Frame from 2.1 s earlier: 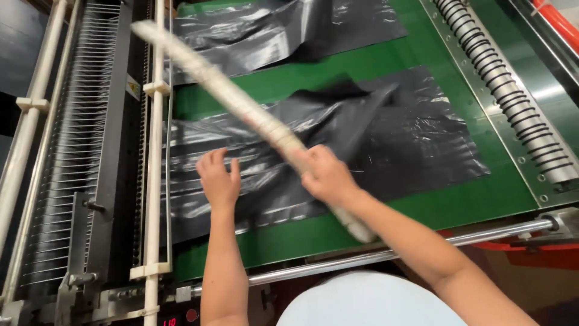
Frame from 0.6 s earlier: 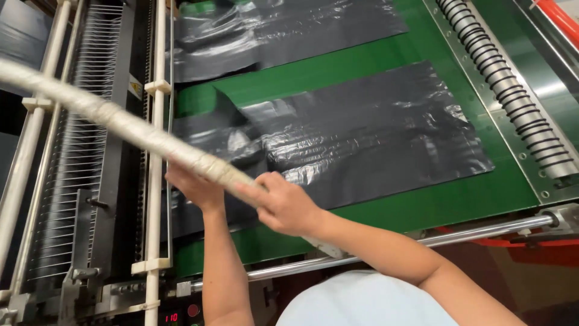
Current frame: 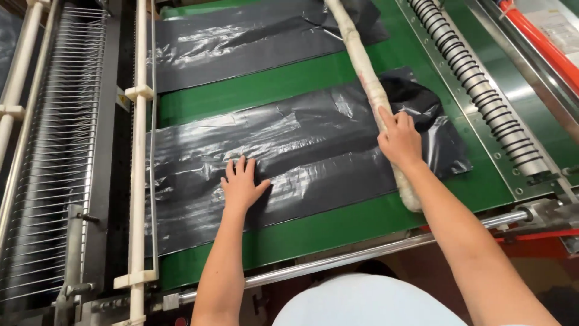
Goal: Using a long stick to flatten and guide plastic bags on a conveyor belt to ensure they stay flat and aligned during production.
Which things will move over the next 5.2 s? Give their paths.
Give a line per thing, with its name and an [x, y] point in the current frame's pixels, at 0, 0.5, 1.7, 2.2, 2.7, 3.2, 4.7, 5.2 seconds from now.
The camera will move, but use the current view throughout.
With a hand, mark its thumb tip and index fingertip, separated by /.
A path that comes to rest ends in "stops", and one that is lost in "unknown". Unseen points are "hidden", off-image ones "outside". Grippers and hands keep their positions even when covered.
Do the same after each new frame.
long white wrapped stick: [375, 92] [324, 89] [383, 94] [258, 106] [175, 148] [379, 90] [317, 111] [372, 92]
left hand: [268, 182]/[253, 162] [239, 163]/[222, 146] [259, 182]/[245, 166] [213, 162]/[194, 148] [183, 168]/[161, 162] [258, 178]/[244, 159] [237, 173]/[223, 160] [262, 183]/[249, 166]
right hand: [384, 134]/[380, 111] [341, 144]/[338, 118] [384, 138]/[387, 114] [299, 172]/[291, 144] [259, 208]/[238, 186] [384, 136]/[386, 112] [338, 156]/[338, 136] [386, 129]/[389, 110]

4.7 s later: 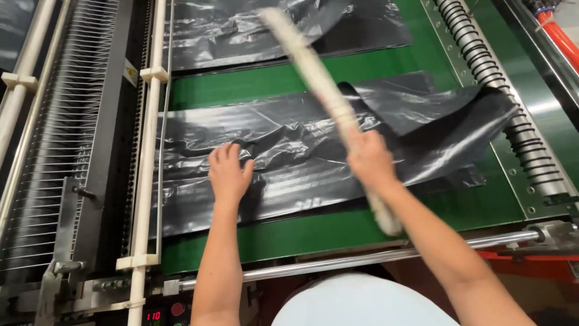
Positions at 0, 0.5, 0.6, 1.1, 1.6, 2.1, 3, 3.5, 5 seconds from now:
long white wrapped stick: [337, 109] [392, 94] [395, 94] [288, 100] [287, 104] [406, 85] [183, 133] [390, 99] [331, 109]
left hand: [249, 164]/[236, 149] [273, 176]/[261, 158] [272, 175]/[260, 157] [213, 147]/[197, 138] [244, 161]/[229, 146] [280, 175]/[268, 155] [198, 150]/[187, 143] [268, 171]/[257, 150] [257, 162]/[245, 146]
right hand: [353, 156]/[355, 136] [403, 133]/[408, 114] [407, 128]/[409, 115] [325, 170]/[321, 134] [324, 165]/[324, 145] [406, 130]/[408, 104] [268, 202]/[252, 176] [394, 142]/[395, 118] [346, 156]/[342, 142]

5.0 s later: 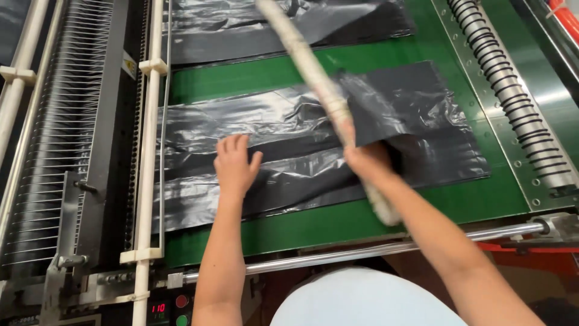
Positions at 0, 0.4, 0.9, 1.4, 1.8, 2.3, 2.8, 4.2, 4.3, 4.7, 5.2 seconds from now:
long white wrapped stick: [333, 101] [403, 81] [423, 55] [283, 89] [299, 92] [376, 74] [366, 65] [410, 87] [429, 90] [405, 80] [382, 81]
left hand: [258, 156]/[246, 140] [291, 175]/[277, 150] [339, 196]/[347, 170] [349, 193]/[349, 179] [335, 213]/[337, 199] [270, 152]/[272, 142] [256, 145]/[258, 137] [296, 169]/[291, 161] [300, 174]/[295, 164] [303, 178]/[297, 170] [267, 144]/[261, 141]
right hand: [348, 149]/[345, 135] [407, 125]/[410, 100] [428, 108]/[433, 70] [331, 172]/[321, 135] [347, 164]/[339, 129] [386, 145]/[390, 117] [383, 145]/[386, 114] [410, 136]/[418, 113] [425, 134]/[433, 111] [410, 137]/[414, 113] [389, 137]/[394, 106]

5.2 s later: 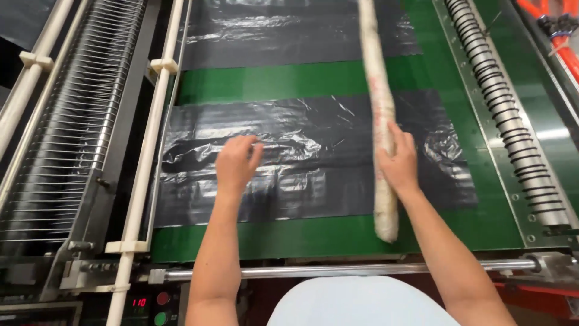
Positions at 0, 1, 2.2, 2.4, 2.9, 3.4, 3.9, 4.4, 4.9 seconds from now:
long white wrapped stick: [380, 98] [310, 106] [180, 130] [209, 124] [427, 110] [356, 86] [190, 135] [375, 120] [423, 114]
left hand: [262, 147]/[257, 143] [260, 156]/[246, 142] [173, 154]/[160, 137] [201, 141]/[190, 127] [296, 180]/[287, 159] [288, 167]/[282, 147] [182, 150]/[166, 138] [271, 160]/[264, 143] [292, 173]/[284, 152]
right hand: [382, 153]/[389, 123] [325, 164]/[321, 139] [249, 204]/[235, 172] [259, 191]/[250, 160] [420, 159]/[428, 138] [368, 164]/[374, 132] [255, 208]/[240, 177] [383, 166]/[378, 143] [415, 150]/[425, 125]

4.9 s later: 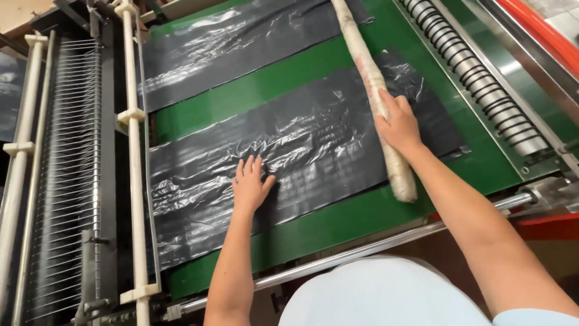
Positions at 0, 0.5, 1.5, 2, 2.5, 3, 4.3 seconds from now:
long white wrapped stick: [374, 81] [179, 138] [378, 82] [253, 105] [166, 171] [366, 96] [191, 142]
left hand: [271, 177]/[258, 160] [163, 184]/[148, 176] [267, 175]/[252, 160] [197, 167]/[176, 159] [171, 183]/[158, 177] [261, 181]/[250, 166] [188, 171]/[177, 167]
right hand: [379, 118]/[380, 91] [256, 199]/[239, 173] [387, 121]/[385, 97] [299, 167]/[291, 142] [239, 221]/[215, 197] [373, 124]/[368, 100] [282, 192]/[258, 173]

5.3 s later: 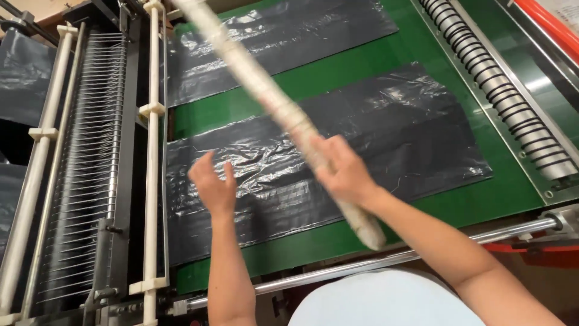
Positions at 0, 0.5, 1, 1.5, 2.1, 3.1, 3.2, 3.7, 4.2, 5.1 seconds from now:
long white wrapped stick: [276, 102] [166, 202] [383, 95] [350, 89] [165, 186] [392, 90] [384, 88] [196, 160] [332, 109] [333, 96]
left hand: [226, 165]/[213, 153] [191, 172]/[178, 165] [270, 180]/[257, 164] [262, 171]/[250, 155] [188, 175]/[175, 161] [278, 182]/[263, 165] [269, 176]/[255, 158] [187, 171]/[172, 165] [247, 172]/[233, 160] [245, 166]/[234, 151]
right hand: [321, 169]/[313, 141] [271, 232]/[245, 216] [390, 136]/[388, 111] [366, 142]/[365, 110] [265, 226]/[238, 210] [400, 130]/[401, 105] [391, 129]/[392, 103] [278, 211]/[256, 191] [355, 155]/[345, 134] [351, 149]/[347, 121]

